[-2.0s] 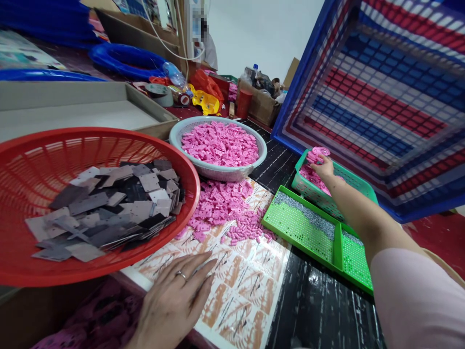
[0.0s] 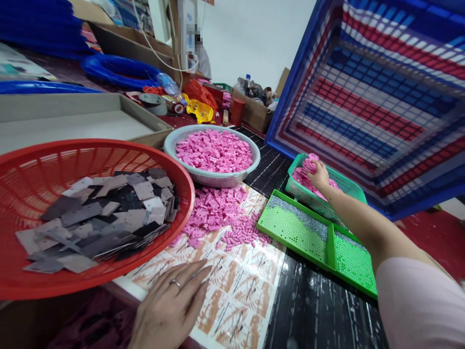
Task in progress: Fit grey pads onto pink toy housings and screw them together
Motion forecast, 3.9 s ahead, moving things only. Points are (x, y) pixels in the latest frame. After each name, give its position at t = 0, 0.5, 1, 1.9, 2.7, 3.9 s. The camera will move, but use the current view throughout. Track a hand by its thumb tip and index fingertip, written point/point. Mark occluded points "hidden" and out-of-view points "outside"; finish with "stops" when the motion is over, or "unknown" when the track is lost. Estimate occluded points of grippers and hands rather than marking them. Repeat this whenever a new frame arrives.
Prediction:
left hand: (203, 284)/(211, 270) (202, 283)/(212, 269) (202, 280)/(211, 268) outside/(294, 296) outside/(289, 316) outside/(288, 297)
right hand: (306, 167)/(311, 161) (309, 169)/(313, 163) (312, 169)/(316, 163) outside/(274, 345) (343, 227)/(333, 215) (355, 241)/(348, 225)

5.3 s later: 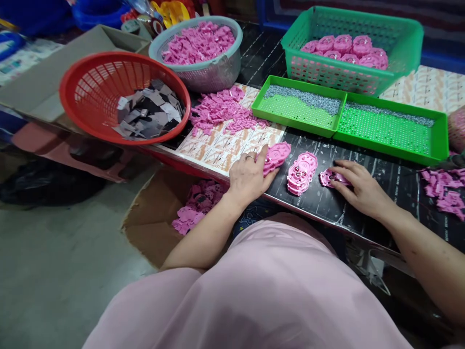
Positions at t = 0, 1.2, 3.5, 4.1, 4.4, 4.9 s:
pink toy housing: hidden hidden (233, 164) (239, 161) (246, 160) (244, 163)
pink toy housing: hidden hidden (260, 166) (259, 169) (266, 147) (258, 151)
pink toy housing: (302, 174) (302, 174) (348, 191) (337, 197) stops
pink toy housing: (333, 178) (301, 176) (391, 210) stops
left hand: (275, 169)/(265, 147) (267, 169)/(255, 146) (220, 161)/(213, 145) (235, 173)/(230, 157) (229, 168)/(238, 159) (226, 158)/(246, 155)
right hand: (334, 183)/(329, 171) (290, 190)/(291, 163) (356, 188)/(348, 167) (255, 180)/(248, 164) (264, 157)/(263, 143) (262, 147)/(271, 145)

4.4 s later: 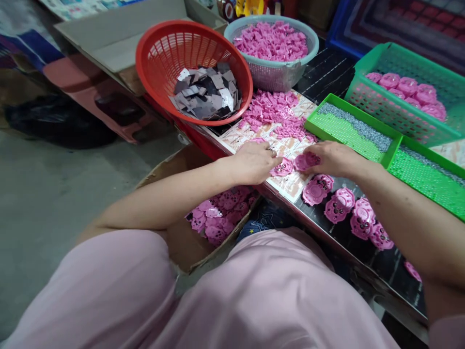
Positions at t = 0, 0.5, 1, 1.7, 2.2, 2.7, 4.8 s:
pink toy housing: (282, 167) (278, 168) (296, 167) stops
pink toy housing: (307, 161) (301, 163) (300, 167) (297, 167) (309, 164) (317, 172) (317, 172)
pink toy housing: (318, 189) (318, 189) (320, 189) (328, 178) (343, 184) (335, 191) (353, 189)
pink toy housing: (339, 205) (339, 205) (339, 205) (339, 205) (348, 208) (344, 215) (344, 215)
pink toy housing: (413, 269) (413, 269) (413, 269) (413, 269) (413, 269) (402, 253) hidden
left hand: (270, 171)/(278, 164) (269, 160)/(287, 163) (291, 186)/(302, 175) (288, 184)/(297, 176) (313, 196)/(326, 183) (314, 206)/(325, 196) (212, 84)/(199, 65)
right hand: (304, 171)/(305, 156) (309, 161)/(315, 161) (318, 196)/(314, 181) (313, 176)/(329, 178) (347, 210)/(346, 200) (385, 249)/(406, 227) unknown

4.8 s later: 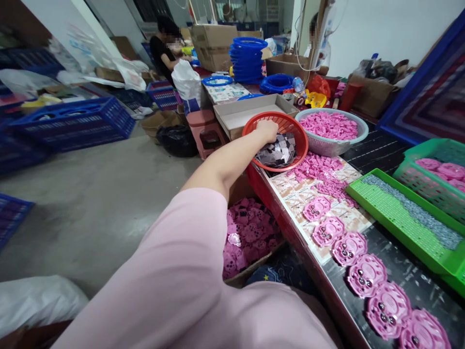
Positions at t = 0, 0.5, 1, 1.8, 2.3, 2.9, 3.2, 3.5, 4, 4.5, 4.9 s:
handful of grey pads: hidden hidden (347, 193) outside outside outside outside outside (428, 335) (422, 336) (390, 295)
grey pad: hidden hidden hidden hidden hidden hidden hidden hidden hidden outside (436, 347)

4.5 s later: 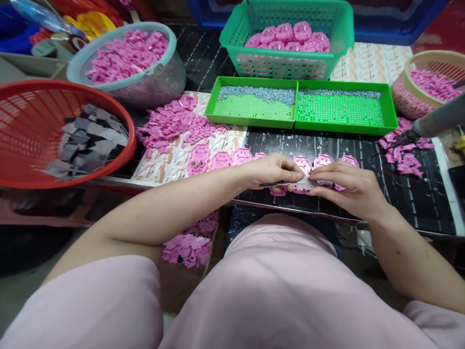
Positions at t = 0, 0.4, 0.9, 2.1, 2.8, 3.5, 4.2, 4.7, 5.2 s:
handful of grey pads: (291, 181) (272, 176) (279, 170) (180, 209) (234, 196) (237, 199) (211, 204) (220, 197) (211, 198)
grey pad: (307, 182) (299, 179) hidden (282, 187) stops
grey pad: hidden hidden (286, 164) (258, 181) stops
light grey pad: hidden hidden hidden hidden (251, 191) (257, 177) stops
dark grey pad: hidden hidden hidden hidden hidden hidden (233, 176) (226, 179) (217, 182)
left hand: (307, 181)/(305, 182) (281, 175)/(293, 162) (294, 165)/(297, 152) (191, 187)/(192, 193) (241, 192)/(250, 196) (232, 192)/(249, 179) (210, 181)/(216, 178) (220, 182)/(225, 173) (208, 191)/(218, 200)
right hand: (309, 192)/(306, 183) (306, 184)/(307, 176) (290, 170)/(290, 163) (244, 212)/(232, 211) (262, 199)/(248, 192) (251, 198)/(238, 198) (242, 179)/(242, 176) (228, 199)/(217, 193) (228, 200)/(217, 195)

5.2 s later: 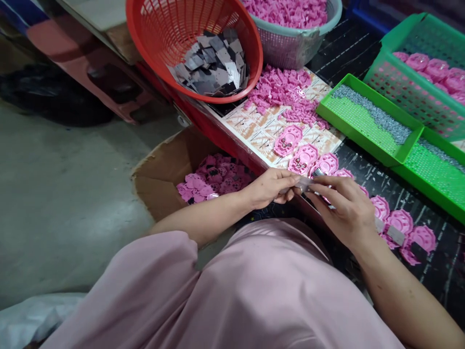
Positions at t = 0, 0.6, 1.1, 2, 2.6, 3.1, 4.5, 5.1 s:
pink toy housing: (419, 244) (419, 244) (419, 244) (419, 244) (419, 244) (419, 244) (432, 234) (431, 235)
handful of grey pads: (301, 184) (277, 175) (285, 171) hidden hidden hidden hidden hidden
dark grey pad: (418, 252) (418, 252) (418, 252) (418, 252) (418, 252) (418, 252) (429, 240) (429, 240)
grey pad: hidden hidden hidden (310, 158) hidden hidden (439, 193) (439, 193)
left hand: (308, 178)/(301, 188) (277, 146)/(302, 151) (294, 175)/(291, 179) (278, 155)/(278, 152) (397, 167)/(401, 165) (394, 175)/(383, 174) (421, 242)/(411, 228) (424, 241)/(409, 228)
right hand: (311, 195)/(309, 185) (287, 185)/(286, 172) (300, 181)/(294, 172) (308, 170)/(307, 166) outside outside outside outside

